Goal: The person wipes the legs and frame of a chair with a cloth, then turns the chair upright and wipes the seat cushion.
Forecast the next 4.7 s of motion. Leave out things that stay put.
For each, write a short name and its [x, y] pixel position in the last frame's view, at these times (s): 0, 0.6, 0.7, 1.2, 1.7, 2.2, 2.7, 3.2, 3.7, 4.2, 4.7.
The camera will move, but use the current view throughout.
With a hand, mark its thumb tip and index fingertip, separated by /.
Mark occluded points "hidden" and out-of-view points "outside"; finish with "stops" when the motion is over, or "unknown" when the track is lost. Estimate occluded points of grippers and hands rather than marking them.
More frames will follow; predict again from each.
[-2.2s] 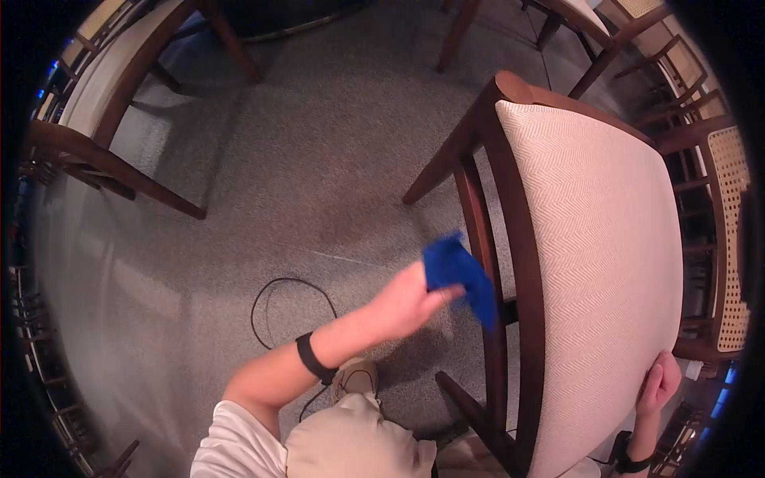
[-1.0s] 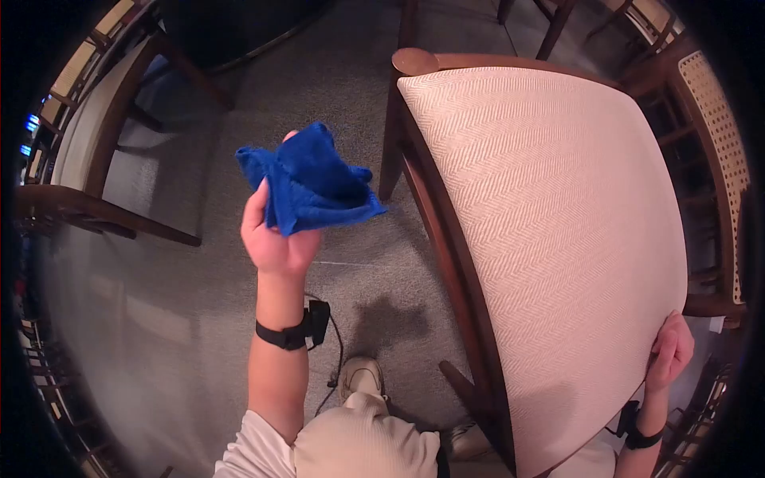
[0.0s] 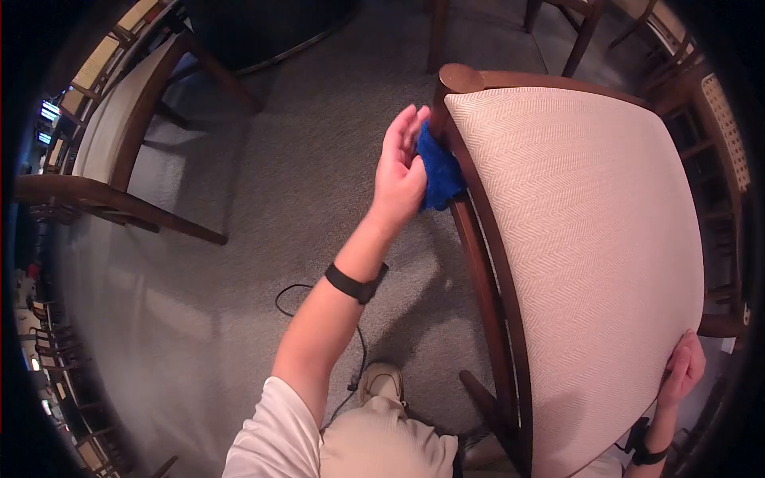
blue cloth: [439, 171] [431, 137] [435, 142] [437, 134] [433, 131] [425, 115] [414, 82] [429, 169] [425, 167] [420, 194] [419, 195]
left hand: [425, 155]/[421, 111] [423, 118]/[438, 98] [429, 118]/[441, 94] [473, 146]/[462, 115] [472, 139]/[460, 111] [420, 95]/[444, 98] [404, 60]/[432, 99] [440, 190]/[432, 134] [451, 164]/[440, 148] [435, 186]/[430, 178] [436, 189]/[432, 174]

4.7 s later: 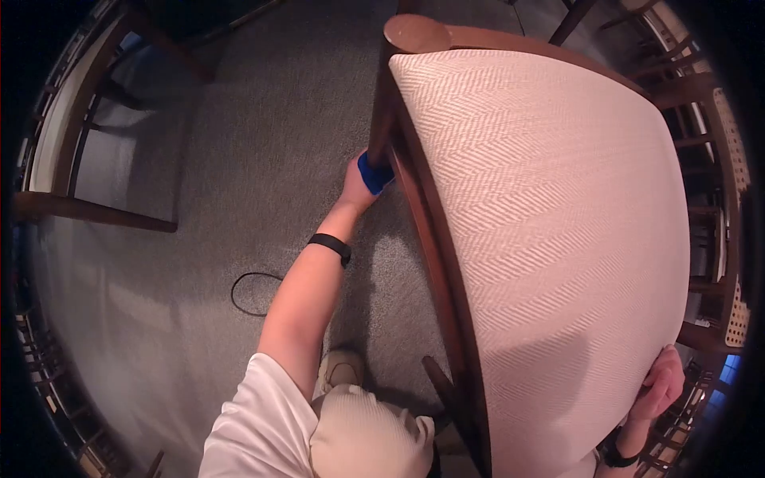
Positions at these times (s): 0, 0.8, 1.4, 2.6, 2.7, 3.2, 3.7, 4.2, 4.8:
blue cloth: [374, 173] [324, 203] [370, 218] [399, 162] [404, 163] [407, 158] [393, 144] [384, 203] [391, 105]
left hand: [394, 166]/[389, 149] [270, 168]/[363, 120] [318, 205]/[373, 179] [386, 113]/[452, 113] [388, 97]/[464, 99] [394, 115]/[455, 107] [405, 117]/[450, 124] [409, 176]/[460, 168] [425, 78]/[457, 103]
right hand: [669, 369]/[651, 384] [669, 371]/[653, 384] [669, 369]/[652, 383] [669, 369]/[652, 381] [669, 369]/[652, 381] [669, 369]/[652, 381] [669, 370]/[652, 382] [667, 364]/[653, 380] [659, 334]/[653, 354]

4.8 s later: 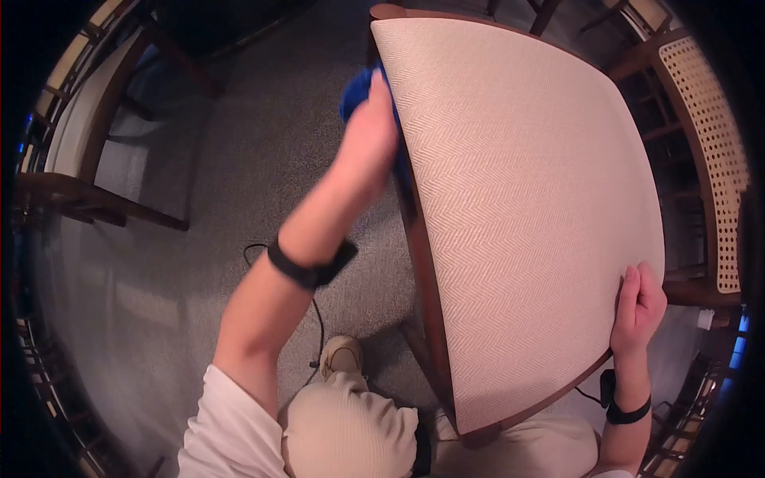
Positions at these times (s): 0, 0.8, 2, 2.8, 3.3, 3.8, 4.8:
blue cloth: [365, 98] [398, 243] [424, 324] [442, 378] [390, 192] [342, 230] [166, 19]
left hand: [383, 75]/[416, 94] [416, 215]/[437, 253] [445, 332]/[423, 346] [457, 402]/[444, 389] [398, 157]/[420, 180] [357, 186]/[382, 190] [149, 5]/outside
right hand: [635, 269]/[635, 294] [640, 275]/[639, 301] [642, 268]/[636, 291] [645, 266]/[638, 285] [648, 267]/[645, 296] [634, 270]/[643, 292] [668, 123]/[666, 112]

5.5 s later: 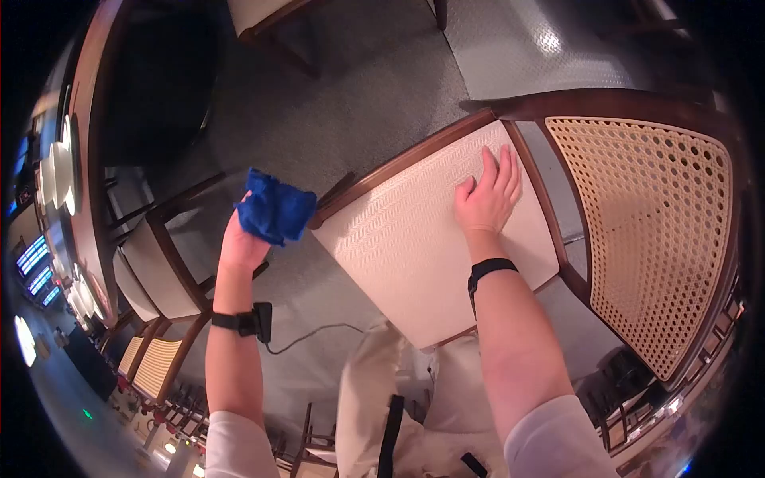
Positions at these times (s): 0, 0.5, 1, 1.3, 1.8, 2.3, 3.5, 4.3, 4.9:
blue cloth: [276, 208] [356, 196] [444, 143] [383, 171] [465, 126] [477, 122] [329, 199] [318, 217] [358, 253]
left hand: [249, 198]/[267, 183] [356, 202]/[351, 185] [443, 148]/[425, 150] [394, 173]/[386, 173] [469, 131]/[452, 137] [485, 125]/[475, 138] [326, 235]/[330, 197] [322, 231]/[310, 222] [363, 260]/[352, 261]
right hand: [475, 182]/[490, 152] [482, 184]/[497, 151] [481, 183]/[494, 153] [481, 183]/[493, 153] [477, 182]/[490, 154] [476, 183]/[487, 158] [484, 185]/[496, 154] [492, 321]/[494, 317] [488, 323]/[489, 317]

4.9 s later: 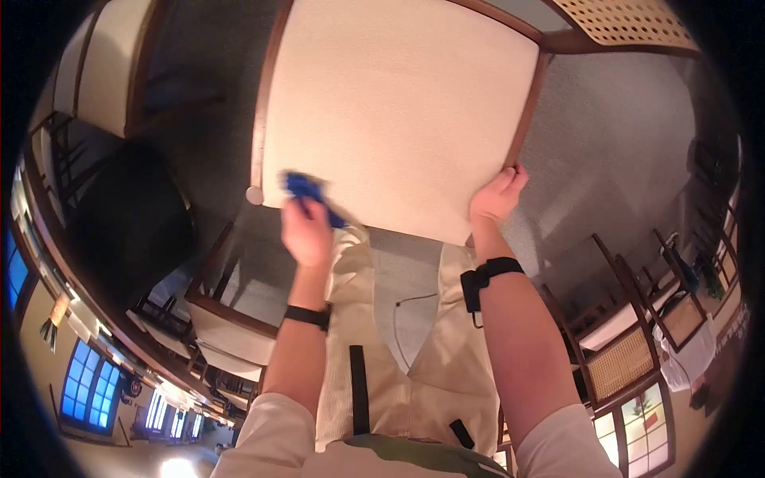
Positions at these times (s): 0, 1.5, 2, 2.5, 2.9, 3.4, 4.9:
blue cloth: [308, 195] [478, 190] [263, 135] [497, 160] [296, 128] [493, 142] outside
left hand: [317, 198]/[310, 206] [491, 212]/[482, 207] [272, 121]/[259, 123] [514, 189]/[506, 183] [302, 116]/[293, 129] [517, 170]/[511, 164] [427, 0]/[407, 3]
right hand: [512, 169]/[515, 163] [499, 201]/[490, 198] [500, 205]/[490, 202] [497, 201]/[491, 198] [500, 205]/[489, 202] stops

